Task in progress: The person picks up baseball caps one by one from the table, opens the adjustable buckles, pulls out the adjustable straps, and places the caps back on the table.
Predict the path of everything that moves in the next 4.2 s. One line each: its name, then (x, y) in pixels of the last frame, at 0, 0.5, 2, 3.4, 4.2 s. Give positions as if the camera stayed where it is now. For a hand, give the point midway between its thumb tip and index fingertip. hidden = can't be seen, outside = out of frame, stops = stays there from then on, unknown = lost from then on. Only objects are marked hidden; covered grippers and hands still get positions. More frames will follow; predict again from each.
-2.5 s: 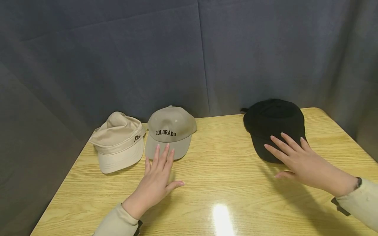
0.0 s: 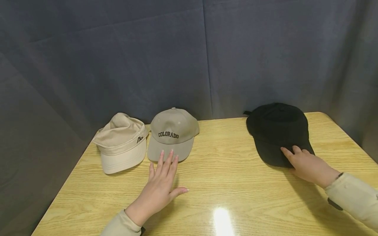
black baseball cap: (279, 132) (281, 131) (270, 123) (246, 136) (242, 139)
right hand: (281, 158) (290, 152) (310, 138) (296, 150) (294, 158)

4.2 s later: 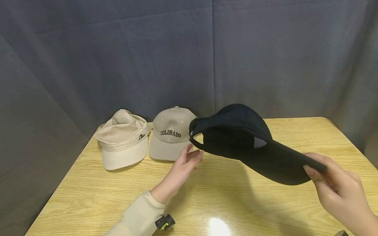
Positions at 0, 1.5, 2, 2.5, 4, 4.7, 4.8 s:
black baseball cap: (248, 141) (238, 147) (226, 147) (222, 147) (221, 146) (225, 155) (226, 155)
left hand: (197, 147) (186, 130) (181, 128) (177, 128) (191, 130) (207, 138) (209, 138)
right hand: (300, 162) (274, 159) (264, 159) (261, 140) (220, 135) (224, 122) (225, 119)

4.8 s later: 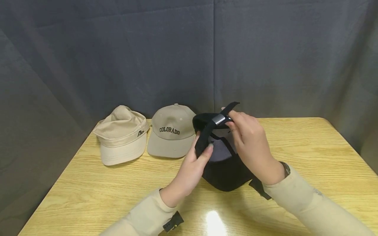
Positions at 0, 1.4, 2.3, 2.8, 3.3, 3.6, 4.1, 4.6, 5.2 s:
black baseball cap: (223, 152) (225, 160) (225, 171) (224, 172) (222, 163) (224, 159) (214, 171) (220, 173) (224, 169)
left hand: (207, 135) (216, 121) (218, 136) (215, 138) (214, 130) (214, 128) (212, 120) (211, 124) (211, 124)
right hand: (223, 116) (231, 115) (223, 128) (221, 128) (227, 116) (225, 115) (226, 123) (229, 124) (232, 123)

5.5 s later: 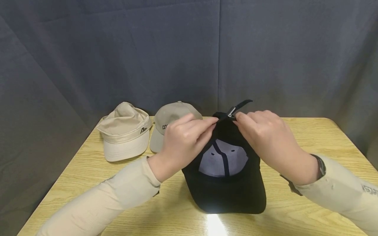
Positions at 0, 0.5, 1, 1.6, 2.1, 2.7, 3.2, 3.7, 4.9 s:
black baseball cap: (225, 167) (225, 170) (225, 170) (227, 169) (229, 167) (230, 167) (232, 166) (232, 165) (238, 155)
left hand: (214, 122) (213, 124) (213, 124) (212, 122) (212, 123) (212, 123) (212, 123) (211, 124) (211, 129)
right hand: (237, 122) (237, 122) (237, 122) (242, 118) (244, 117) (245, 115) (248, 114) (249, 114) (255, 108)

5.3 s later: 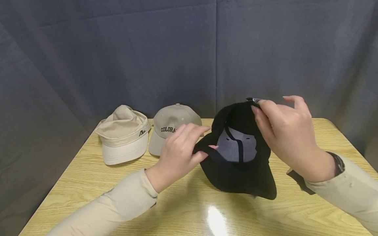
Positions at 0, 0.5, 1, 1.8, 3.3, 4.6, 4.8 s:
black baseball cap: (239, 152) (236, 152) (234, 149) (224, 140) (220, 129) (228, 123) (231, 123)
left hand: (210, 136) (202, 135) (196, 139) (187, 122) (174, 122) (172, 121) (176, 119)
right hand: (254, 108) (257, 107) (257, 109) (243, 132) (269, 127) (258, 154) (263, 156)

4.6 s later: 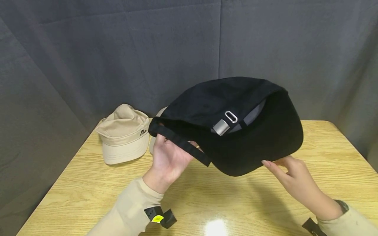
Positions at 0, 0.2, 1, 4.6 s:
black baseball cap: (232, 125) (234, 124) (255, 132) hidden
left hand: (175, 122) (178, 120) (193, 129) (187, 144)
right hand: (260, 156) (265, 158) (293, 161) unknown

